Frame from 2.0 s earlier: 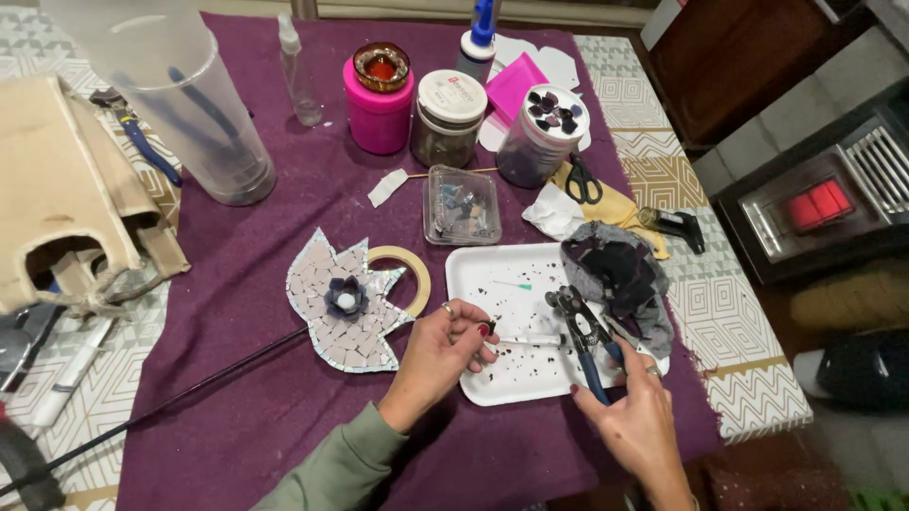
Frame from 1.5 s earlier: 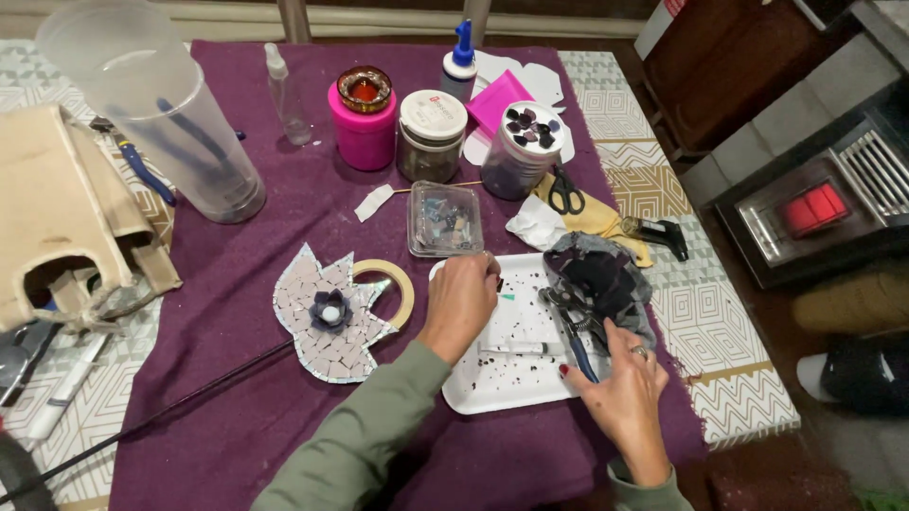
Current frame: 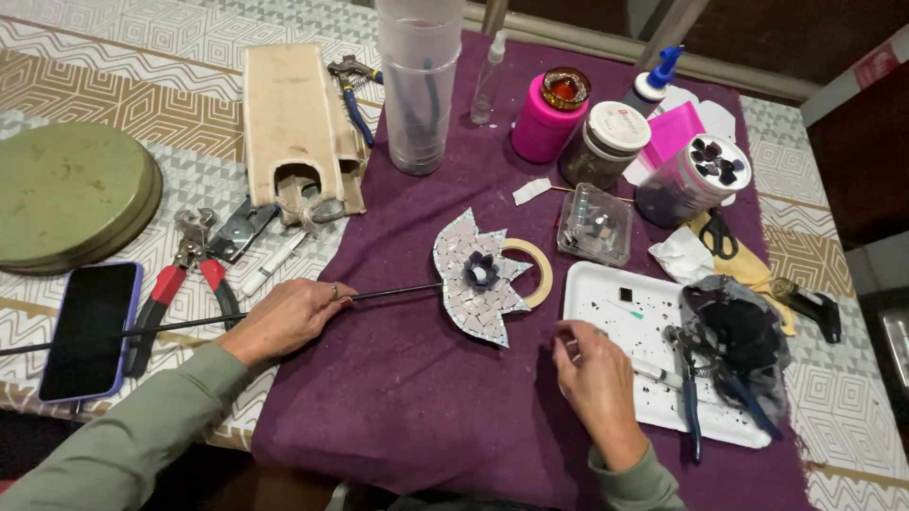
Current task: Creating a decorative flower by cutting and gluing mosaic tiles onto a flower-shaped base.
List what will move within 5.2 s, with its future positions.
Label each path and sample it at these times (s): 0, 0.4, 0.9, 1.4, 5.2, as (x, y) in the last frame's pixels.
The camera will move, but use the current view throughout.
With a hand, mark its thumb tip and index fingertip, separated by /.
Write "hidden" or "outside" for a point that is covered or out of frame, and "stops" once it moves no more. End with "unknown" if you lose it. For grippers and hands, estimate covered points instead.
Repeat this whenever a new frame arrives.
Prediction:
mosaic flower on a black stem: (476, 277) (473, 271) (397, 251) (606, 198) (457, 308)
masking tape roll: (518, 274) (530, 283) (479, 281) (421, 278) (421, 278)
left hand: (347, 305)/(355, 298) (312, 303)/(322, 292) (181, 358)/(194, 326) (410, 327)/(416, 305) (445, 326)/(448, 246)
right hand: (556, 342)/(559, 328) (554, 321)/(549, 290) (471, 315)/(452, 292) (355, 494)/(347, 448) unknown

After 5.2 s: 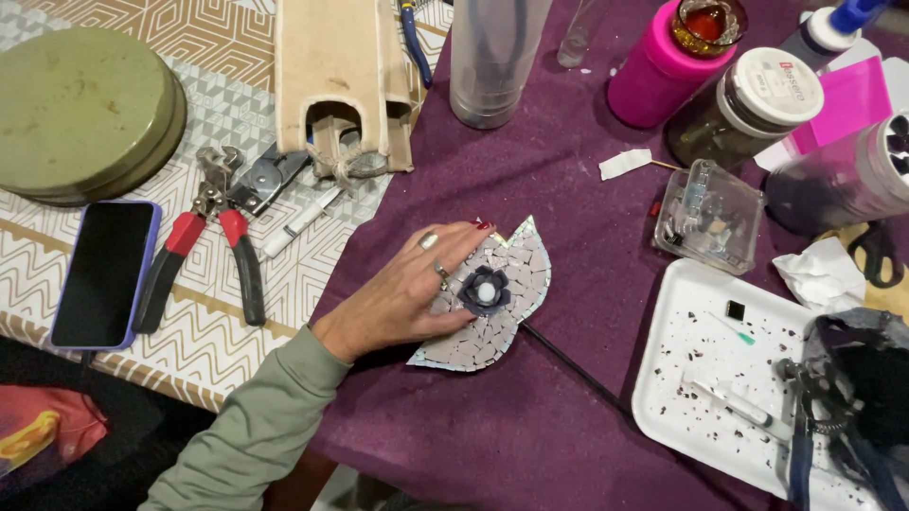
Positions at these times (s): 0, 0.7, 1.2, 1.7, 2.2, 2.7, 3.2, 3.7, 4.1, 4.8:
glue syringe: (733, 402) (733, 402) (733, 402) (733, 402) (733, 402) (733, 402) (850, 410) (641, 348) (668, 385) (705, 332)
left hand: (468, 319)/(485, 226) (463, 320)/(484, 253) (446, 320)/(465, 257) (443, 315)/(460, 253) (454, 322)/(475, 261) (428, 265)/(432, 211) (395, 235)/(398, 199) (392, 236)/(401, 203) (382, 253)/(381, 235) (422, 410)/(445, 378)

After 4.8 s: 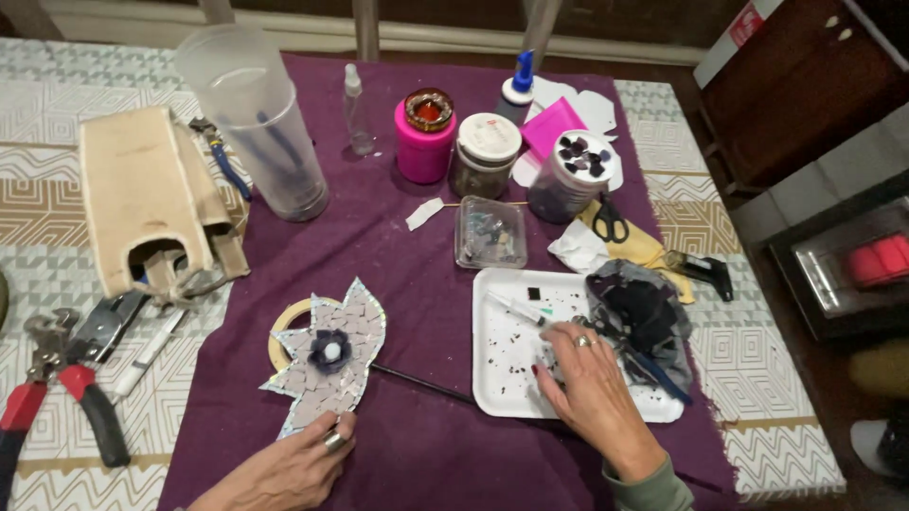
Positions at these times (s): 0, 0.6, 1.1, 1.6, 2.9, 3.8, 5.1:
white jar lid topped with dark tiles: (584, 156) (584, 156) (584, 156) (590, 143) (531, 152) (400, 210) (413, 194)
clear plastic jar of dark tiles: (565, 187) (565, 187) (565, 187) (573, 180) (580, 155) (564, 197) (563, 194)
left hand: (318, 463)/(332, 426) (374, 449)/(378, 431) (453, 336)/(467, 306) (558, 178)/(564, 114) (534, 197)/(547, 115) (406, 246)/(409, 178) (562, 222)/(562, 217)
right hand: (542, 367)/(551, 329) (611, 370)/(615, 343) (608, 250)/(614, 228) (593, 194)/(628, 103) (543, 177)/(546, 117) (580, 214)/(586, 201) (569, 229)/(567, 219)

